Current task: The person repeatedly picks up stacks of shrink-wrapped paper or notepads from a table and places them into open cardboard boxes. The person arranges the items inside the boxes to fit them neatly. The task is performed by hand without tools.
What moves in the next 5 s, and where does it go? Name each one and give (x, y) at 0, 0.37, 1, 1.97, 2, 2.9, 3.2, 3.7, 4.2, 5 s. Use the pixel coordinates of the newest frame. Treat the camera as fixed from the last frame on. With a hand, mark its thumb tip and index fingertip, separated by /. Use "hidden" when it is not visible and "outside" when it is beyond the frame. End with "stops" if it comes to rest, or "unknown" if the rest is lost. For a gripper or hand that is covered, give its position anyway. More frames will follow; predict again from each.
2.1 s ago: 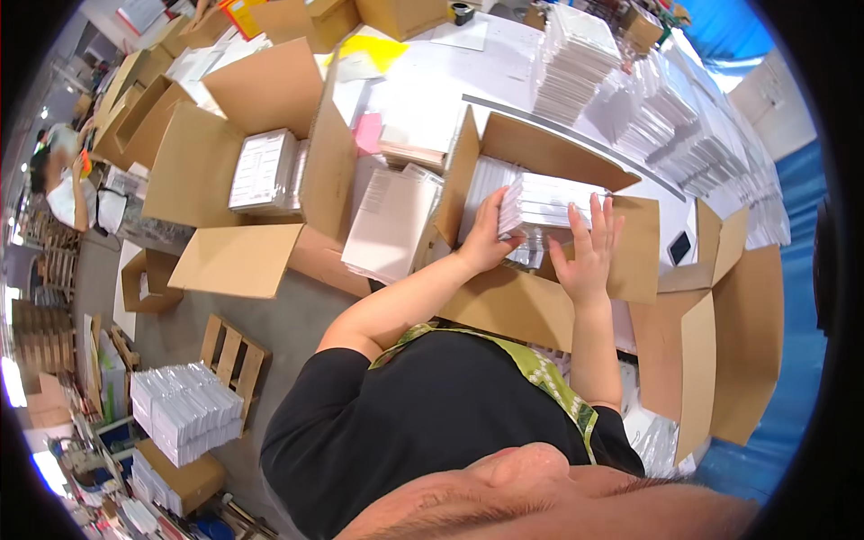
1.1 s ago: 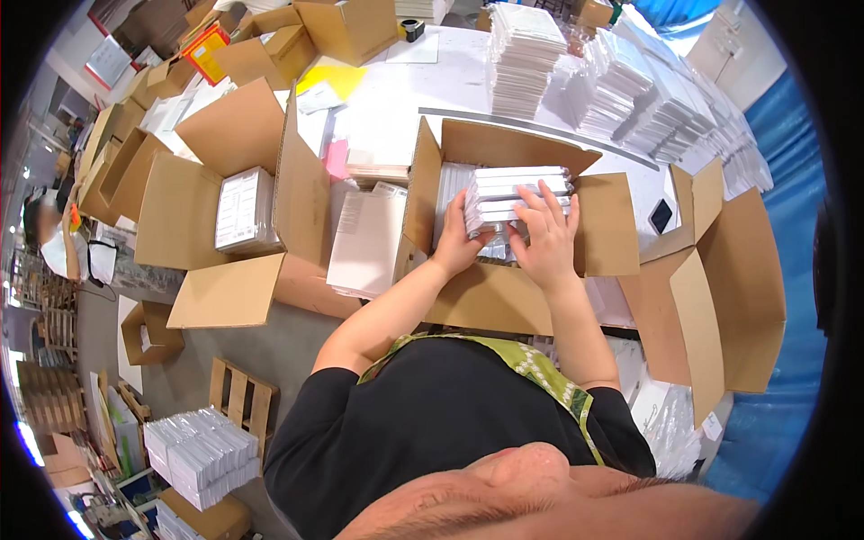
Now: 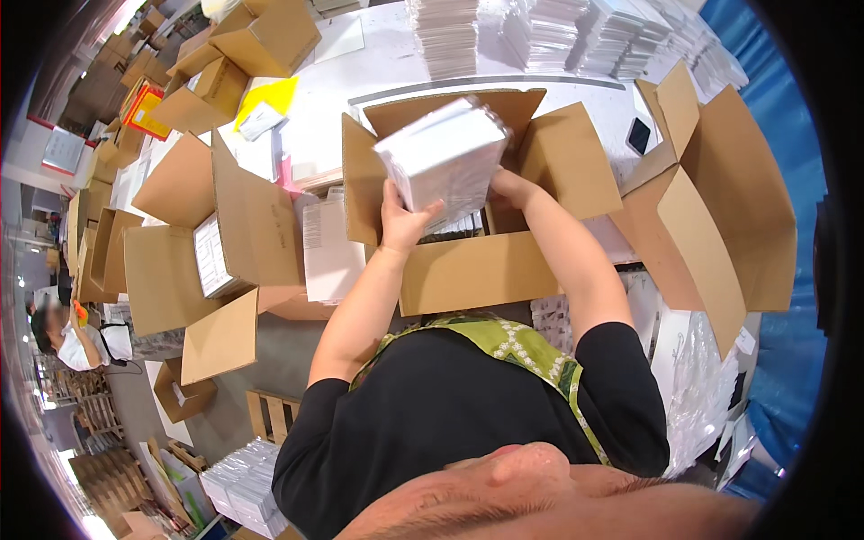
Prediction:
stack of shrink-wrapped planner pads: (443, 159) (406, 156) (430, 181) (458, 140) (457, 142) (393, 120) (131, 246) (200, 226) (181, 321) (205, 289)
left hand: (440, 202)/(410, 174) (373, 180)/(393, 154) (406, 198)/(416, 181) (427, 176)/(409, 131) (434, 187)/(406, 134) (367, 256)/(247, 170) (107, 283)/(104, 247) (180, 226)/(201, 220) (153, 322)/(188, 288) (144, 328)/(169, 300)
right hand: (468, 183)/(471, 179) (475, 182)/(477, 178) (588, 86)/(576, 73) (498, 175)/(498, 134) (496, 181)/(494, 141) (466, 181)/(455, 142) (143, 249)/(147, 201) (192, 222)/(208, 217) (119, 245)/(155, 202) (211, 288)/(221, 266)

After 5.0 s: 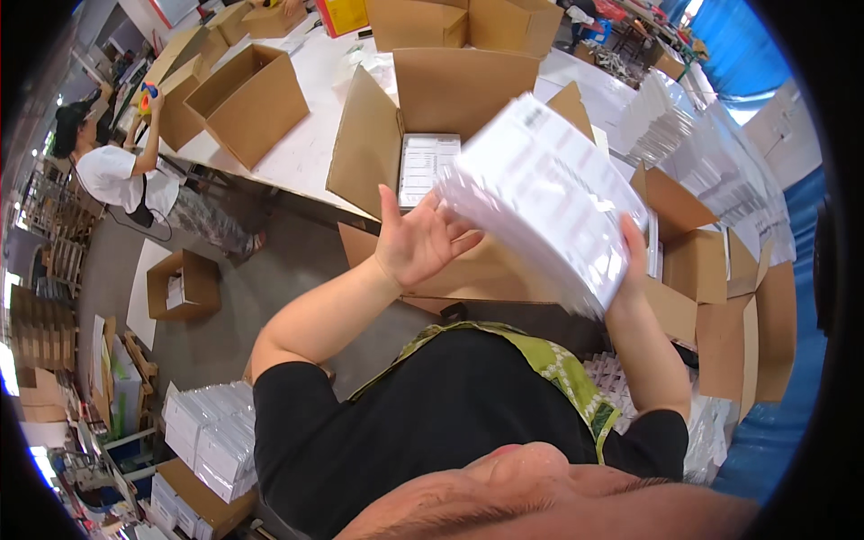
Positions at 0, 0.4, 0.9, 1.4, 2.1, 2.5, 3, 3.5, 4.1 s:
stack of shrink-wrapped planner pads: (543, 202) (487, 128) (495, 165) (501, 170) (500, 171) (494, 175) (494, 176) (493, 175) (491, 170)
left hand: (380, 182)/(464, 178) (470, 115)/(477, 123) (484, 151)/(485, 160) (489, 157)/(485, 167) (494, 162)/(466, 161) (485, 181)/(467, 162) (486, 168)/(487, 153) (494, 186)/(496, 160) (484, 179)/(483, 167)
right hand: (624, 215)/(587, 199) (526, 156)/(543, 160) (514, 186)/(514, 194) (516, 193)/(514, 200) (496, 236)/(489, 235) (494, 256)/(491, 242) (490, 258)/(488, 255) (497, 256)/(494, 252) (472, 257)/(470, 259)

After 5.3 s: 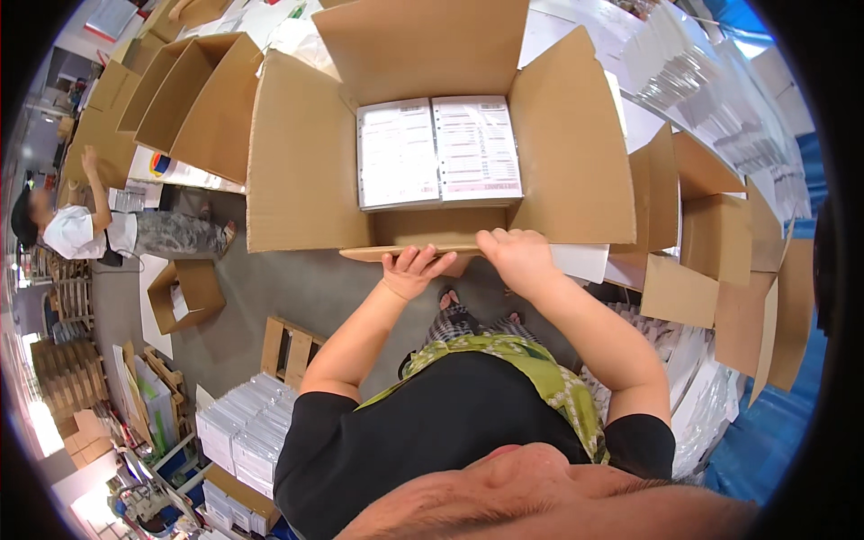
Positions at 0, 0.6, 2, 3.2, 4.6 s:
stack of shrink-wrapped planner pads: hidden hidden (638, 224) (656, 211) (654, 208)
large open cardboard box: (439, 159) (460, 161) (435, 153) stops
left hand: (445, 259)/(455, 252) (487, 313)/(490, 279) (662, 285)/(663, 256) (663, 279)/(659, 243) (661, 274)/(655, 235)
right hand: (493, 254)/(488, 237) (689, 254)/(687, 239) (648, 216)/(649, 212) (656, 205)/(655, 201) (655, 203)/(666, 199)

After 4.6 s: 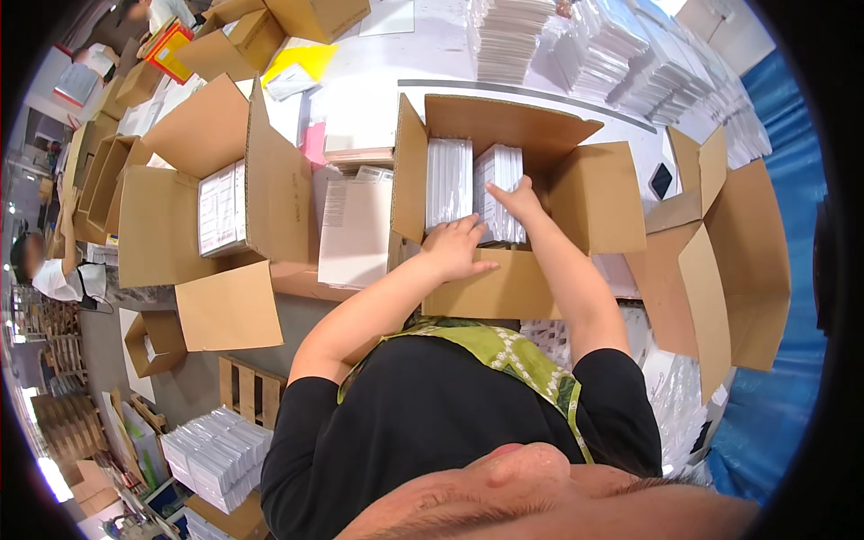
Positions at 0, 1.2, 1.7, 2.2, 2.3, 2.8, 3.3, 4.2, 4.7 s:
stack of shrink-wrapped planner pads: (499, 193) (486, 223) (477, 221) (476, 224) (476, 223) (489, 217) (514, 219) (487, 251) (478, 257)
left hand: (491, 266)/(480, 223) (429, 234)/(476, 216) (420, 246)/(469, 217) (429, 251)/(457, 227) (429, 247)/(449, 225) (434, 228)/(443, 217) (482, 201)/(478, 183) (459, 220)/(455, 154) (437, 279)/(402, 230)
right hand: (490, 188)/(522, 179) (529, 225)/(524, 188) (519, 238)/(523, 186) (519, 233)/(555, 170) (526, 234)/(562, 171) (600, 218)/(605, 202) (608, 220)/(612, 202) (517, 249)/(508, 221) (512, 266)/(506, 235)

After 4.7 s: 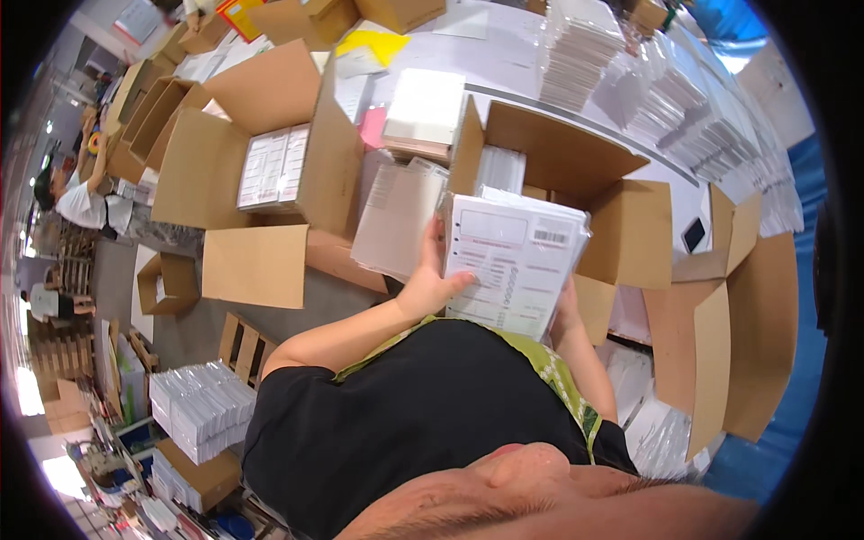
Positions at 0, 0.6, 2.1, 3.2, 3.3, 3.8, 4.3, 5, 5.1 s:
stack of shrink-wrapped planner pads: (513, 265) (295, 243) (244, 161) (233, 160) (245, 153) (260, 158) stops
stack of shrink-wrapped planner pads: (501, 171) (501, 171) (501, 171) (501, 171) (501, 171) (501, 171) (517, 204) (522, 206) (534, 205)
left hand: (470, 277)/(445, 224) (305, 261)/(337, 202) (261, 193)/(268, 166) (273, 156)/(290, 140) (291, 171)/(299, 164) (287, 180)/(290, 168) (267, 223)/(250, 195) (492, 232)/(488, 201) (493, 226)/(481, 198)
right hand: (542, 282)/(541, 251) (439, 270)/(465, 192) (281, 141)/(292, 146) (270, 151)/(284, 158) (242, 221)/(253, 208) (550, 208)/(568, 203) (511, 209)/(534, 210) (531, 207)/(550, 199) (549, 207)/(563, 200)

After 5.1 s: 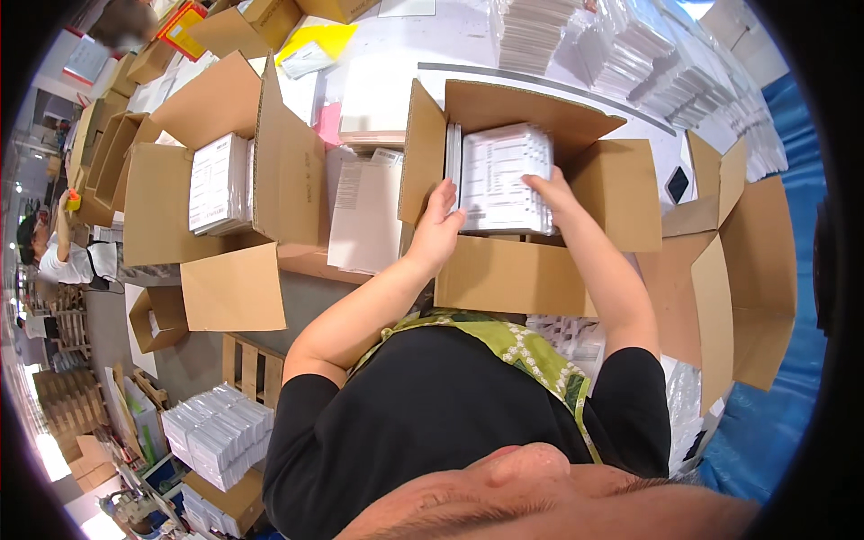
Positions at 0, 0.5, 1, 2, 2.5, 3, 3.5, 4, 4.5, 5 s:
stack of shrink-wrapped planner pads: (506, 180) (554, 192) (544, 225) (540, 202) (528, 217) (543, 245) (504, 249) (337, 267) (233, 275) (138, 341)
left hand: (467, 208)/(450, 180) (504, 186)/(511, 183) (489, 211)/(498, 207) (456, 213)/(490, 202) (444, 221)/(485, 198) unknown
right hand: (522, 176)/(536, 166) (589, 196)/(590, 182) (587, 220)/(584, 204) (570, 206)/(573, 174) (580, 224)/(568, 191) (580, 217)/(561, 189) (573, 189)/(547, 171) (445, 212)/(435, 159) (321, 208)/(325, 131) (227, 292)/(167, 271)

